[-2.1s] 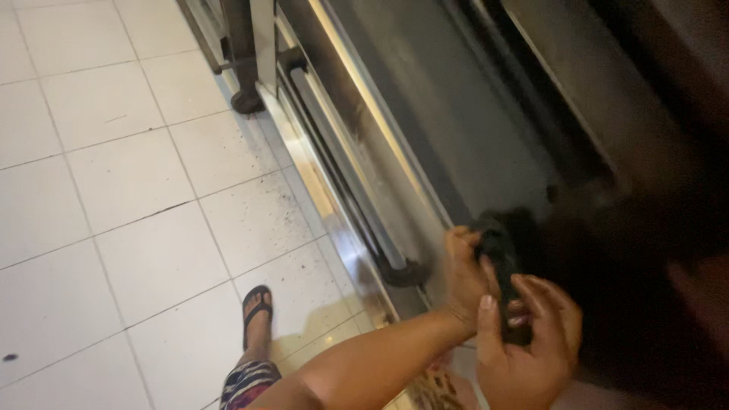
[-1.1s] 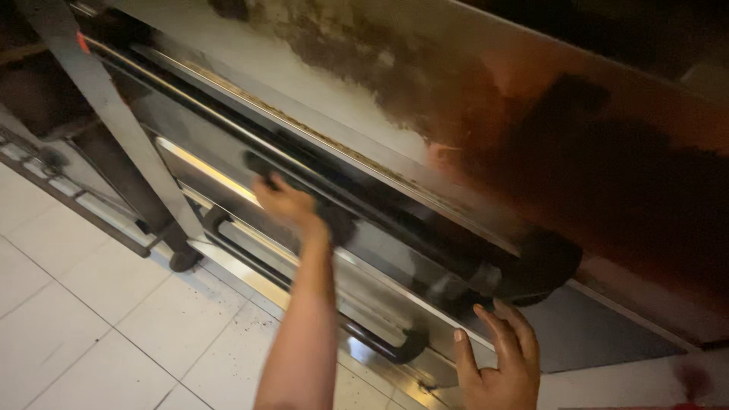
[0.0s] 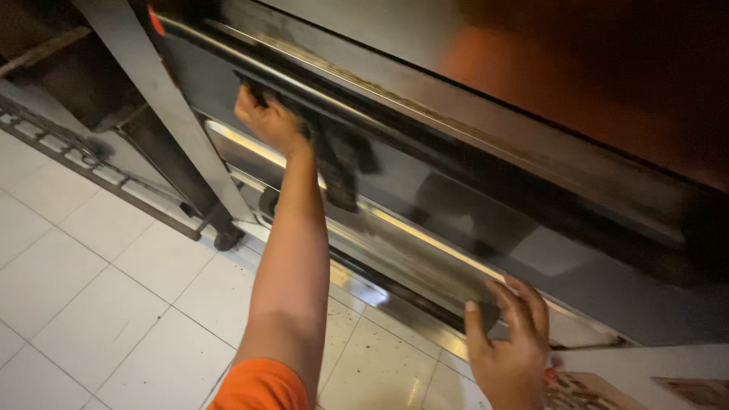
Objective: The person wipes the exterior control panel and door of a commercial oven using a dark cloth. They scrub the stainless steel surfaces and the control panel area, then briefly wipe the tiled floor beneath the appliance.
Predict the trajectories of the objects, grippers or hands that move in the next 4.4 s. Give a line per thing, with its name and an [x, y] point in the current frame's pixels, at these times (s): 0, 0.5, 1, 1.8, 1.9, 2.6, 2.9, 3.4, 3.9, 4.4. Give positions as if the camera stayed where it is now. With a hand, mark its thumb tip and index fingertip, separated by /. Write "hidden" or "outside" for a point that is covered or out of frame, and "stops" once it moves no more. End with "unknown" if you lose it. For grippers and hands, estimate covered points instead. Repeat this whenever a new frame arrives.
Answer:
dark cleaning cloth: [319, 146] [283, 118] [420, 227] [294, 191] [268, 179] [380, 247] [506, 320] [491, 317] [263, 210] [251, 219]
left hand: [279, 97]/[264, 86] [272, 89]/[249, 79] [411, 215]/[380, 199] [265, 176]/[248, 164] [228, 162]/[213, 150] [369, 226]/[362, 216] [499, 312]/[510, 296] [494, 342]/[509, 329] [240, 212]/[244, 195] [265, 248]/[256, 235]
right hand: [472, 309]/[489, 284] [378, 291]/[396, 270] [384, 288]/[397, 266] [426, 321]/[442, 303] [392, 307]/[405, 288] [394, 322]/[403, 300] [486, 383]/[500, 362] [508, 390]/[523, 370] [355, 333]/[361, 310] [296, 312]/[303, 294]

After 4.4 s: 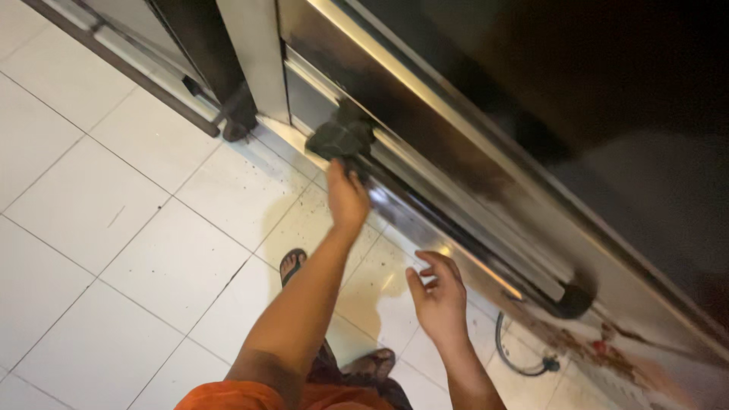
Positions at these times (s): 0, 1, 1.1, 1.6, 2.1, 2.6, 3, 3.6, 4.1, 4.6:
dark cleaning cloth: [342, 137] [514, 296] [495, 281] [377, 178] [427, 292] [452, 343] [284, 193] [442, 272] [354, 265] [416, 283]
left hand: [354, 177]/[344, 158] [474, 314]/[490, 293] [443, 276]/[455, 256] [327, 195]/[299, 169] [417, 289]/[425, 277] [375, 270]/[368, 252] [264, 189]/[245, 189] [433, 297]/[424, 271] [364, 240]/[344, 215] [405, 294]/[403, 279]
right hand: [410, 274]/[419, 255] [502, 305]/[511, 297] [472, 285]/[486, 277] [358, 178]/[365, 161] [439, 288]/[436, 277] [416, 297]/[423, 294] [287, 214]/[289, 204] [448, 308]/[459, 302] [342, 272]/[341, 259] [421, 297]/[422, 279]

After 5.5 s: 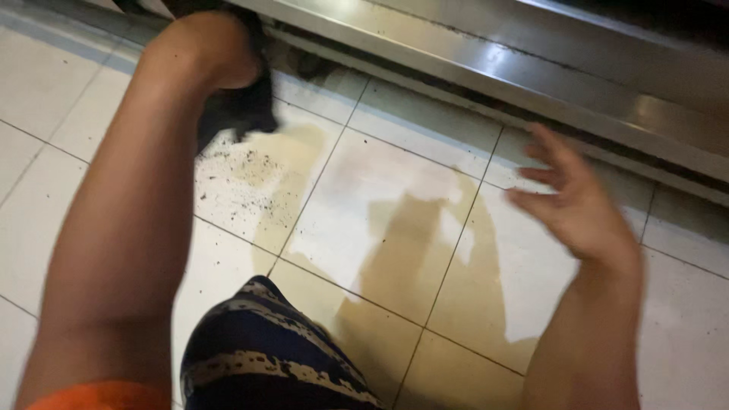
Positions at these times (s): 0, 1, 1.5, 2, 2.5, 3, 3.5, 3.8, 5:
dark cleaning cloth: [241, 100] [417, 21] [444, 62] [694, 101] outside outside outside outside [666, 64]
left hand: [251, 74]/[245, 60] [322, 43]/[297, 26] [283, 46]/[238, 17] [343, 62]/[295, 14] outside outside outside outside [539, 244]/[507, 146]
right hand: [503, 193]/[536, 121] [361, 35]/outside [442, 84]/[439, 26] outside outside outside outside outside [682, 31]/[699, 55]

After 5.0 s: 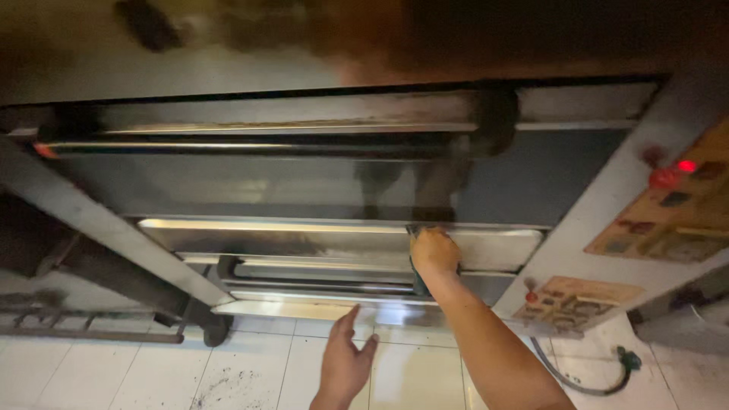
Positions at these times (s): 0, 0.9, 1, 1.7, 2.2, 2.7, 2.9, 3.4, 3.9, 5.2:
dark cleaning cloth: [418, 244] [274, 249] [251, 247] [200, 247] [386, 263] [515, 265] [488, 255] [281, 240] [152, 248] [311, 323]
left hand: [375, 336]/[354, 299] [235, 329]/[219, 303] [220, 334]/[206, 308] [187, 348]/[173, 323] [268, 324]/[261, 290] [323, 343]/[314, 306] [337, 340]/[326, 302] [260, 353]/[246, 325] [164, 377]/[147, 360] [293, 333]/[287, 316]
right hand: [414, 234]/[429, 237] [266, 260]/[288, 248] [244, 256]/[265, 248] [216, 251]/[213, 233] [388, 261]/[396, 260] [518, 266]/[531, 268] [478, 259]/[493, 265] [289, 243]/[294, 239] [165, 242]/[169, 237] [352, 346]/[372, 302]

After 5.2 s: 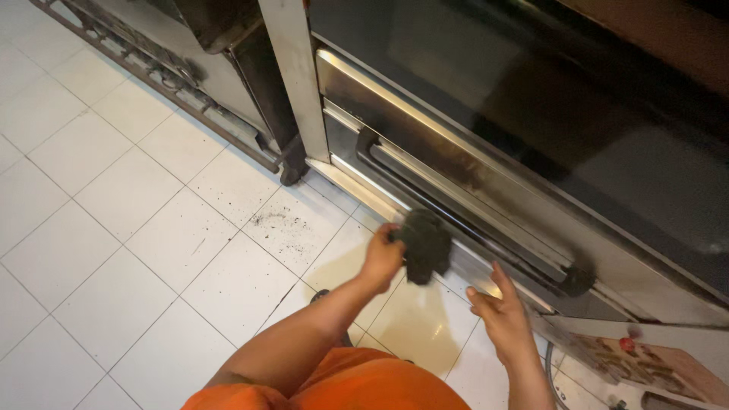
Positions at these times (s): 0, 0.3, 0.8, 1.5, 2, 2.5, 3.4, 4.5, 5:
dark cleaning cloth: [424, 244] [330, 137] [279, 77] [360, 185] [379, 228] [431, 273] [457, 283] [569, 261] outside
left hand: [402, 242]/[403, 224] [316, 137]/[305, 125] [296, 83]/[284, 75] [342, 188]/[351, 175] [342, 221]/[343, 211] [403, 240]/[405, 233] [435, 322]/[465, 253] [437, 227]/[445, 164] [462, 233]/[463, 174]
right hand: [472, 291]/[499, 265] [487, 302]/[501, 286] [434, 290]/[447, 278] [371, 208]/[382, 187] [422, 235]/[430, 222] [495, 308]/[509, 292] [452, 295]/[462, 278] [591, 280]/[643, 293] outside

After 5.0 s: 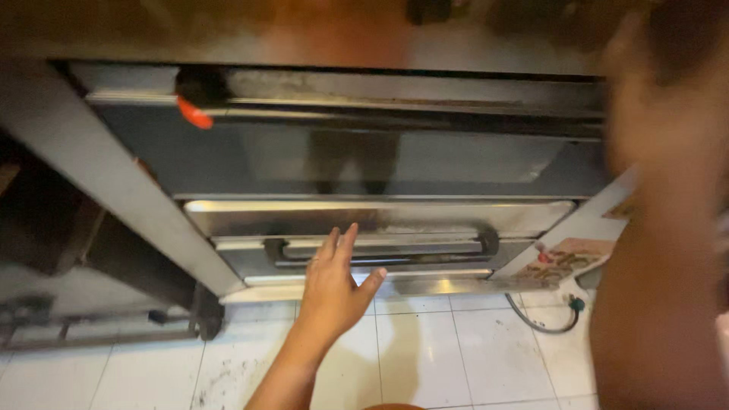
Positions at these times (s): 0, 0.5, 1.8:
dark cleaning cloth: [686, 36] hidden outside
left hand: [380, 274]/[349, 226] [385, 296]/[346, 237] [422, 298]/[385, 232]
right hand: [563, 119]/[620, 73] [422, 293]/[458, 244] [438, 277]/[477, 223]

